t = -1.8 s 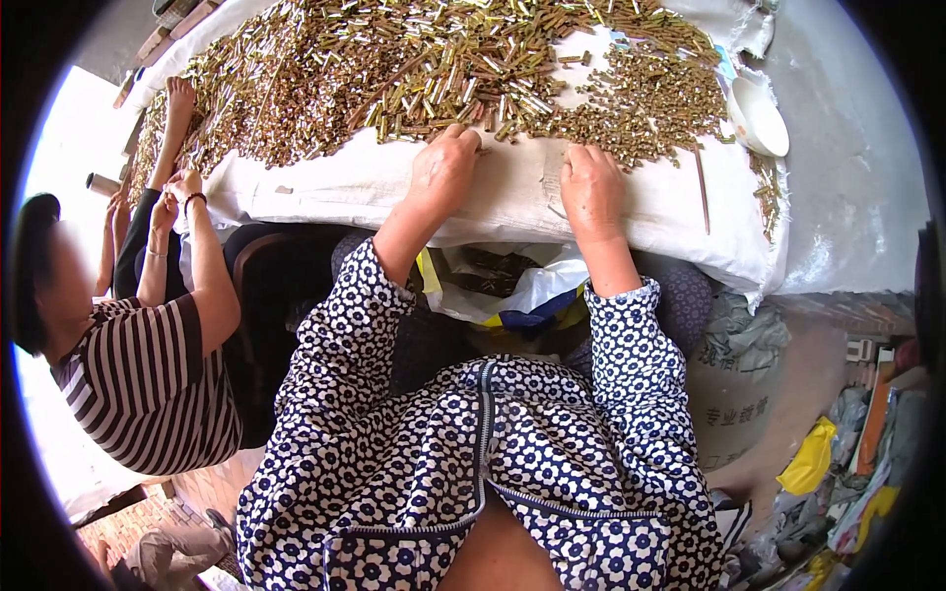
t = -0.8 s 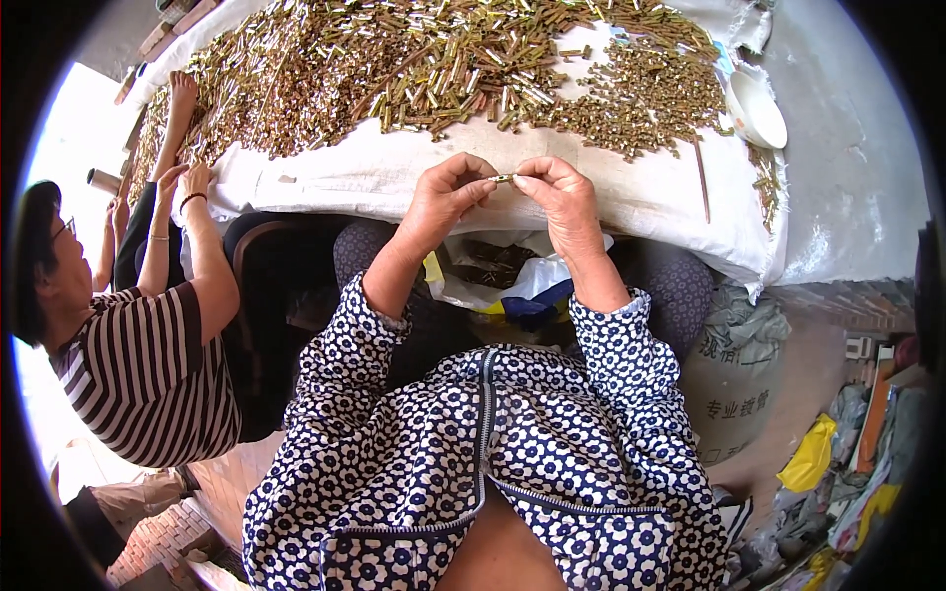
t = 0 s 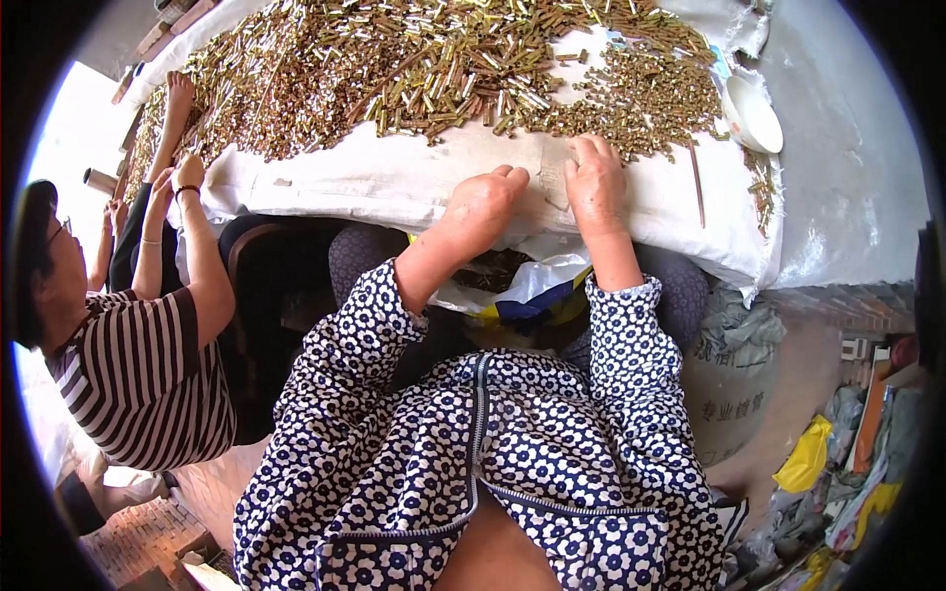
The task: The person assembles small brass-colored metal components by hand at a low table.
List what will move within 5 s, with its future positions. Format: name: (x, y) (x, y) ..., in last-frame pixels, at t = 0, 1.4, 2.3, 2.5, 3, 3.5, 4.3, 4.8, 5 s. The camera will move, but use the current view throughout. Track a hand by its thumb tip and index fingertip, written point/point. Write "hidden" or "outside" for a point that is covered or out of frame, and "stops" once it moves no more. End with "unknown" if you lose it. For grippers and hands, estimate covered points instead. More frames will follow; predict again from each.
brass tube sleeve: hidden (483, 178) hidden hidden (482, 213) hidden hidden hidden hidden
left hand: (509, 190)/(511, 188) (475, 167)/(473, 167) (515, 187)/(510, 182) (522, 198)/(519, 189) (495, 215)/(493, 198) (564, 178)/(555, 141) (488, 220)/(482, 180) (192, 163)/(169, 134) (214, 154)/(185, 121)
right hand: (573, 161)/(572, 148) (503, 188)/(502, 183) (527, 203)/(532, 198) (542, 205)/(541, 199) (588, 159)/(592, 138) (656, 258)/(656, 245) (611, 254)/(611, 237) (269, 100)/(267, 97) (309, 102)/(305, 95)

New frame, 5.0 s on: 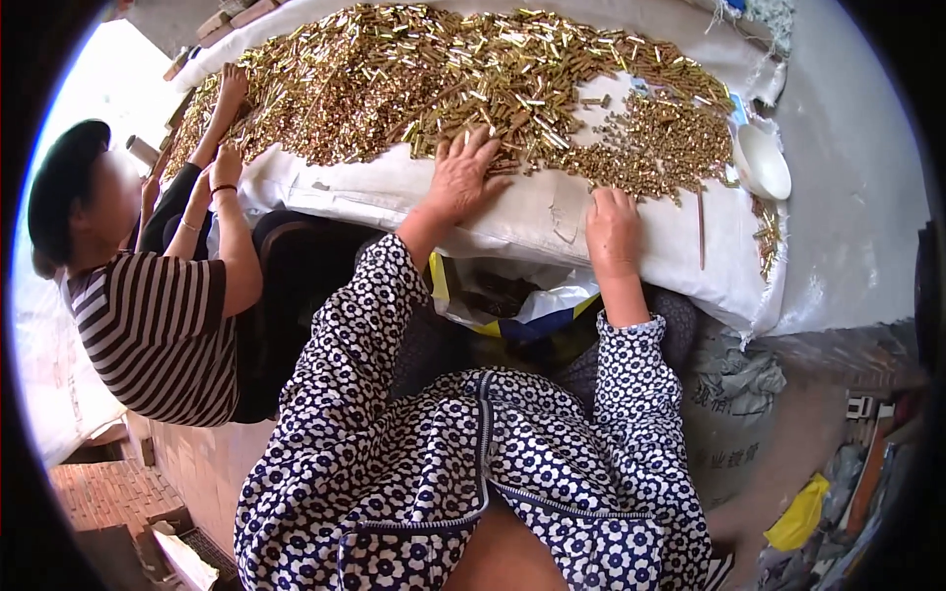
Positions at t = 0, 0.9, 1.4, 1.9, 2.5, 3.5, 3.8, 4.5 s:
brass tube sleeve: hidden (651, 295) (655, 311) (660, 317) hidden hidden hidden hidden
brass tube sleeve: hidden hidden (624, 278) (624, 278) (624, 278) (637, 294) (641, 299) (649, 307)
left hand: (512, 178)/(497, 134) (645, 292)/(649, 287) (652, 315)/(655, 307) (656, 315)/(656, 314) (654, 333)/(661, 331) (640, 280)/(643, 286) (618, 277)/(622, 269) (649, 296)/(654, 297)
right hand: (598, 204)/(598, 197) (691, 322)/(690, 315) (672, 323)/(670, 319) (671, 324)/(668, 320) (684, 330)/(686, 321) (700, 319)/(703, 318) (695, 320)/(696, 316) (668, 325)/(668, 322)

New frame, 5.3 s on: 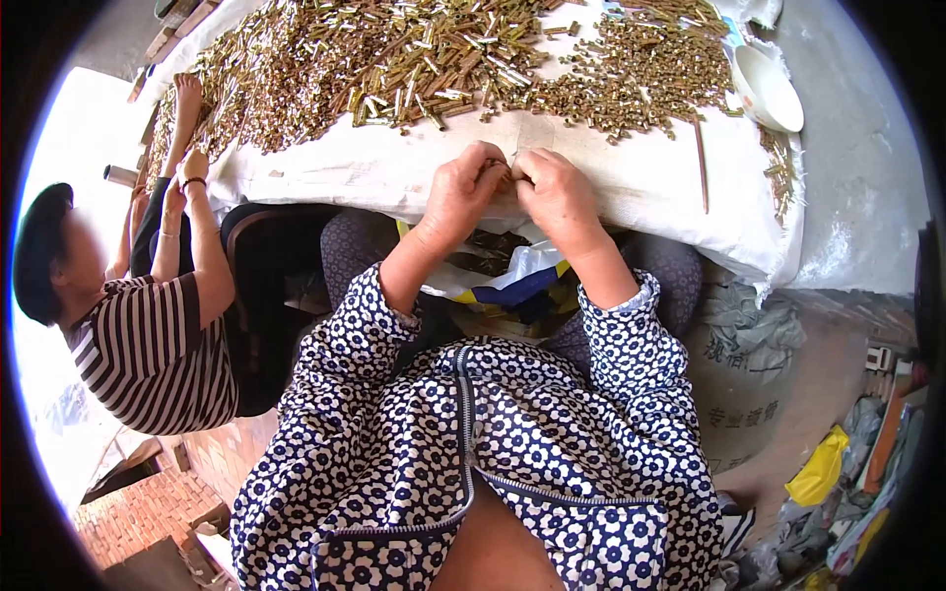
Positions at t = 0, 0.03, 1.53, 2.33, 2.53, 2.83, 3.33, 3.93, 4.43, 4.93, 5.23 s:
brass tube sleeve: hidden hidden (433, 146) (441, 202) hidden hidden hidden hidden hidden hidden hidden
left hand: (500, 164)/(499, 157) (503, 168)/(502, 160) (438, 145)/(448, 140) (451, 197)/(449, 189) (472, 121)/(467, 118) (490, 80)/(486, 74) (492, 100)/(492, 89) (484, 167)/(483, 155) (488, 163)/(487, 158) (502, 180)/(508, 172) (494, 181)/(502, 174)
right hand: (525, 176)/(521, 171) (528, 177)/(523, 173) (562, 146)/(555, 134) (568, 142)/(569, 138) (577, 139)/(577, 135) (573, 137)/(574, 131) (563, 146)/(560, 137) (524, 161)/(523, 150) (517, 162)/(518, 152) (537, 174)/(532, 165) (600, 143)/(598, 135)

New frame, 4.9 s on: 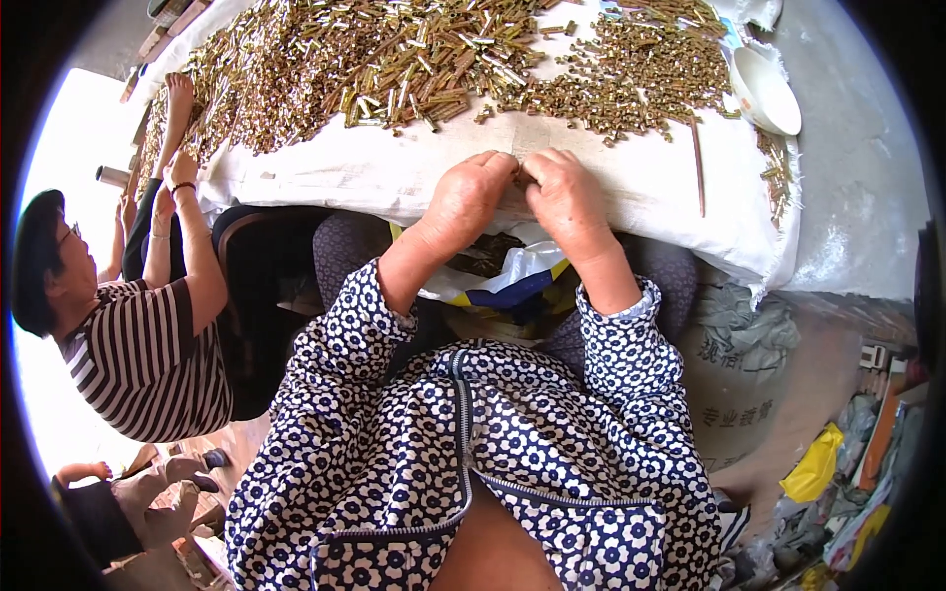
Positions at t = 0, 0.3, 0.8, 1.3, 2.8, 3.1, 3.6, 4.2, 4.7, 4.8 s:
brass tube sleeve: hidden hidden hidden (451, 143) (493, 160) hidden hidden hidden hidden hidden
left hand: (503, 183)/(509, 175) (495, 184)/(503, 177) (420, 125)/(429, 118) (451, 139)/(453, 130) (477, 154)/(481, 152) (505, 178)/(507, 173) (486, 194)/(486, 189) (480, 143)/(480, 137) (458, 116)/(462, 110) (460, 125)/(462, 118)
right hand: (538, 177)/(533, 168) (601, 147)/(600, 138) (608, 146)/(605, 142) (598, 140)/(599, 140) (515, 165)/(513, 159) (529, 177)/(523, 169) (564, 134)/(568, 119) (568, 122)/(571, 114) (553, 128)/(552, 123) (530, 138)/(527, 131)

